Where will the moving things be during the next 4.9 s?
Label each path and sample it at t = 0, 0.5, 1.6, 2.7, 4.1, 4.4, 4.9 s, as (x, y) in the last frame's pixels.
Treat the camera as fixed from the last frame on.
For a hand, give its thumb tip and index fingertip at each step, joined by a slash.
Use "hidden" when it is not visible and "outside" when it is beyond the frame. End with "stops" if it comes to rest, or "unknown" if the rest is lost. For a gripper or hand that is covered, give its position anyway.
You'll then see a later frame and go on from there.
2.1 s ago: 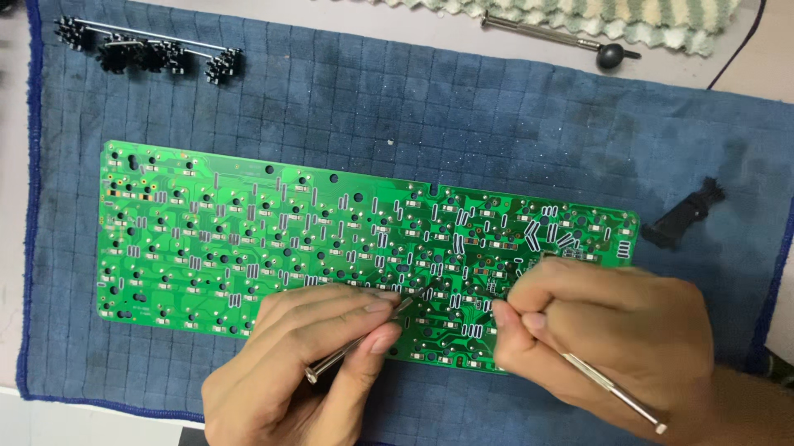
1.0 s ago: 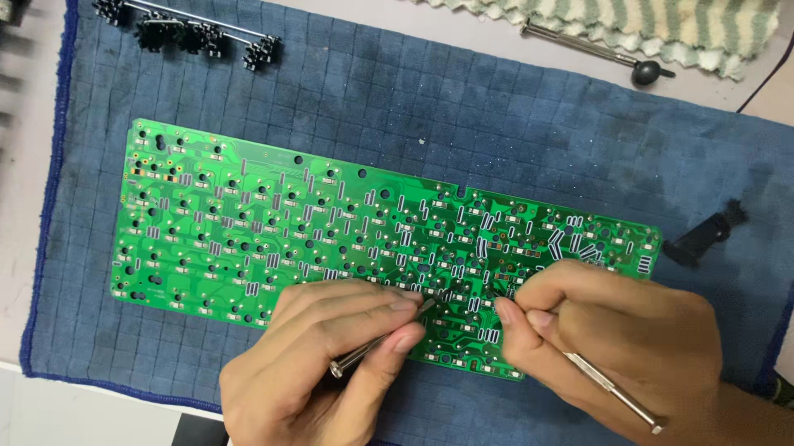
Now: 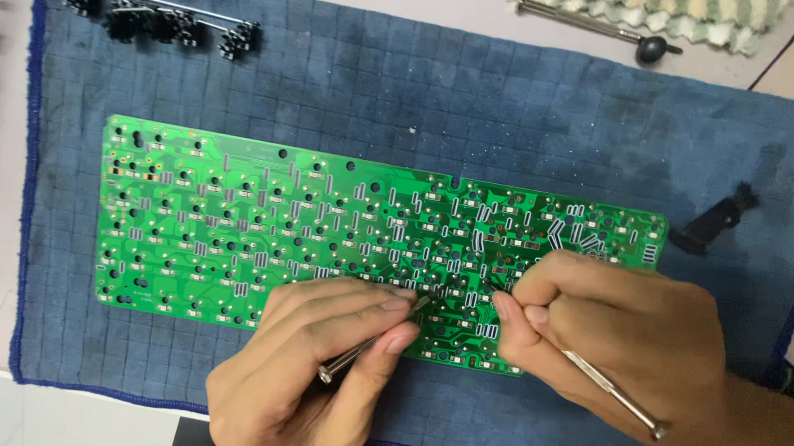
green keyboard circuit board: (378, 248) (378, 248) (378, 248) (376, 270) (375, 259) (374, 262) (387, 290)
thin silver precision screwdriver: (376, 337) (375, 332) outside outside outside outside outside
silver precision screwdriver with black tip: (573, 357) (580, 362) outside outside outside outside outside
small black brush: (713, 222) (713, 222) (713, 222) (746, 256) (791, 230) stops
left hand: (412, 322)/(405, 316) (408, 320)/(403, 311) (108, 375)/(101, 337) outside outside outside outside
right hand: (508, 292)/(581, 335) (509, 296)/(587, 337) (709, 406)/outside outside outside outside outside

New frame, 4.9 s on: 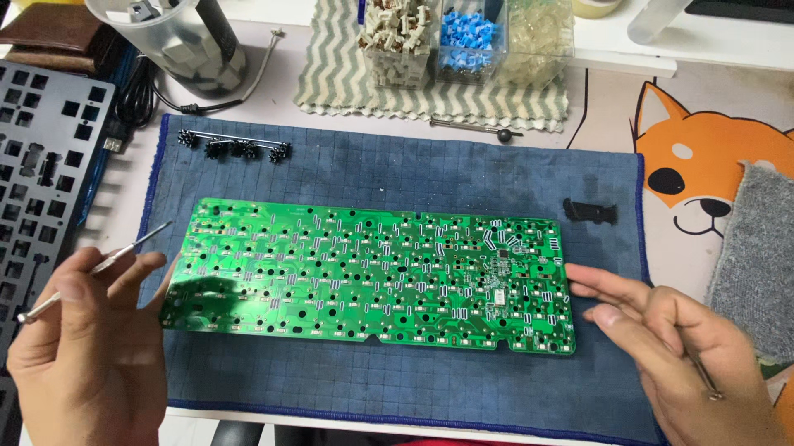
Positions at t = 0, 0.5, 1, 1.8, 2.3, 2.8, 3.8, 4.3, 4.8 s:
green keyboard circuit board: (372, 275) (405, 265) stops
thin silver precision screwdriver: (97, 270) (205, 272) (407, 303) (433, 285) (436, 285) (435, 284) (431, 286) (433, 286) (429, 282)
silver precision screwdriver with black tip: (689, 347) (662, 322) (639, 300) (539, 267) (537, 268) (511, 290) (509, 294) (509, 294) (534, 285)
left hand: (73, 287)/(97, 257) (204, 272)/(196, 256) (426, 306)/(426, 290) (451, 289)/(444, 279) (454, 288)/(446, 278) (453, 287)/(445, 277) (449, 288)/(443, 278) stops
right hand: (604, 316)/(667, 351) (693, 283)/(687, 329) (584, 284)/(601, 272) (500, 262)/(540, 266) (500, 260)/(540, 263) (495, 278)/(524, 294) (489, 278)/(521, 293) (491, 276)/(518, 290) (500, 274)/(532, 271)

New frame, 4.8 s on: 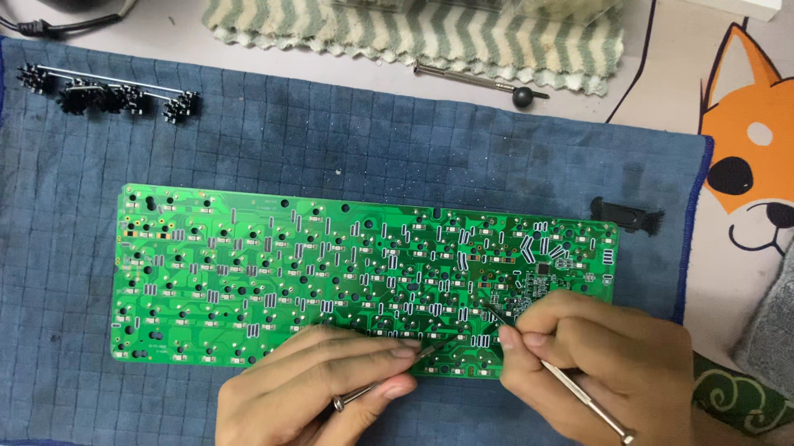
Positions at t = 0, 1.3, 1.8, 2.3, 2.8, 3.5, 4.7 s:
thin silver precision screwdriver: (390, 373) (395, 369) (396, 371) (404, 368) (405, 368) (399, 379) (396, 367)
silver precision screwdriver with black tip: (558, 373) (523, 378) (515, 388) (727, 232) (564, 356) (549, 380) (535, 381)
right hand: (503, 337)/(558, 354) (476, 337)/(528, 367) (472, 346)/(507, 370) (694, 228)/(702, 262) (485, 328)/(567, 350) (481, 327)/(549, 360) (473, 326)/(545, 361)

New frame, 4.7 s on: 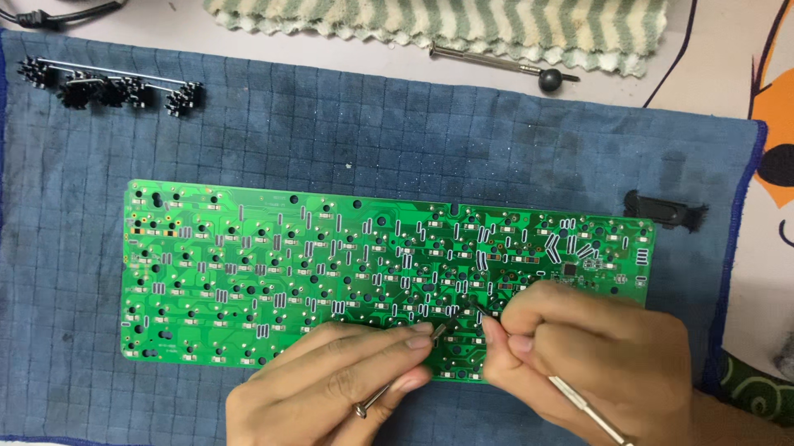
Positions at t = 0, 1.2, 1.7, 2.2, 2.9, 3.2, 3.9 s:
silver precision screwdriver with black tip: (555, 380) (577, 367) (574, 361) (567, 364) (560, 369) stops
right hand: (488, 322)/(566, 360) (503, 330)/(553, 356) (502, 316)/(567, 343) (495, 311)/(561, 345) (490, 316)/(564, 345) (485, 312)/(569, 348) (486, 314)/(579, 350)

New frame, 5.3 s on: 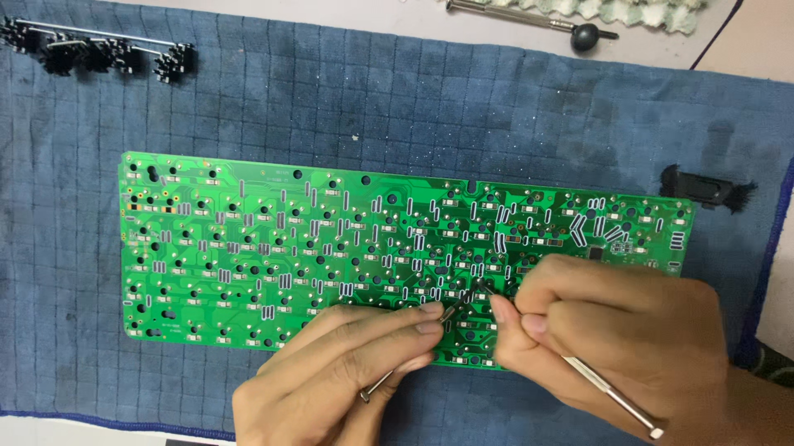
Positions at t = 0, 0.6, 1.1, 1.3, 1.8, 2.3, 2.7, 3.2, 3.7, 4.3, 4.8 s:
thin silver precision screwdriver: (414, 347) (412, 349) (415, 346) (412, 351) (412, 350) (408, 349) (411, 352) (397, 356) (395, 343) (406, 338) (413, 336)
silver precision screwdriver with black tip: (569, 359) (568, 357) (563, 357) (568, 355) (569, 356) (566, 359) (575, 360) (632, 346) (621, 333) (606, 334) (598, 330)
left hand: (427, 354)/(442, 338) (430, 354)/(441, 337) (428, 354)/(443, 337) (427, 355)/(443, 339) (427, 354)/(442, 338) (424, 356)/(439, 339) (425, 352)/(440, 337) (418, 352)/(430, 340) (413, 345)/(434, 338) (420, 351)/(442, 333) (419, 352)/(441, 335)
right hand: (500, 299)/(588, 338) (498, 295)/(594, 340) (499, 297)/(593, 339) (501, 297)/(592, 337) (507, 293)/(581, 336) (504, 297)/(582, 335) (505, 295)/(597, 337) (526, 304)/(591, 336) (550, 320)/(599, 323) (531, 312)/(604, 321) (511, 302)/(597, 331)

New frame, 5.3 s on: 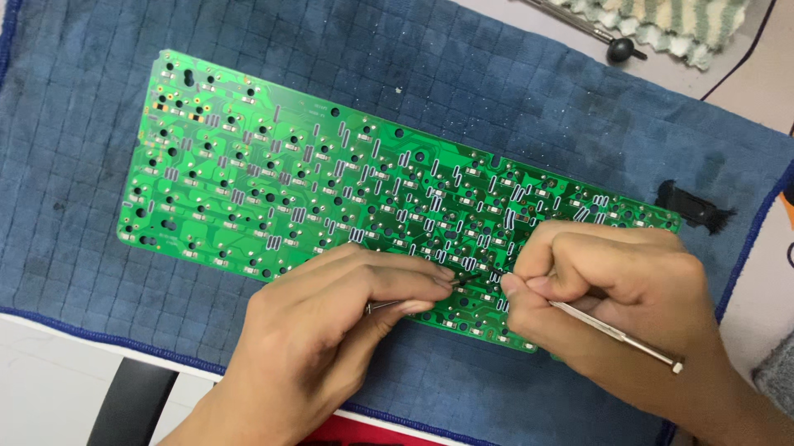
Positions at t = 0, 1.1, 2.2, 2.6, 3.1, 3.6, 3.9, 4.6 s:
green keyboard circuit board: (395, 212) (395, 212) (395, 212) (413, 228) (417, 232) stops
thin silver precision screwdriver: (419, 292) (420, 297) (292, 244) (210, 167) (195, 201) (208, 268) (302, 294) (411, 242)
silver precision screwdriver with black tip: (582, 317) (573, 323) outside (720, 332) (630, 353) (640, 329) (651, 370) (701, 311)
small black brush: (693, 206) (693, 206) (709, 218) (576, 280) (539, 301) (546, 267) (587, 233) (687, 150)
left hand: (423, 308)/(444, 297) (417, 311)/(445, 299) (317, 228)/(336, 225) (202, 165)/(212, 153) (185, 205)/(201, 185) (216, 277)/(251, 256) (284, 305)/(346, 289) (428, 255)/(439, 243)
right hand: (506, 284)/(601, 309) (495, 288)/(576, 318) (734, 220)/(762, 214) (598, 295)/(697, 350) (556, 322)/(621, 385) (551, 315)/(586, 348) (551, 292)/(607, 338) (656, 256)/(636, 213)

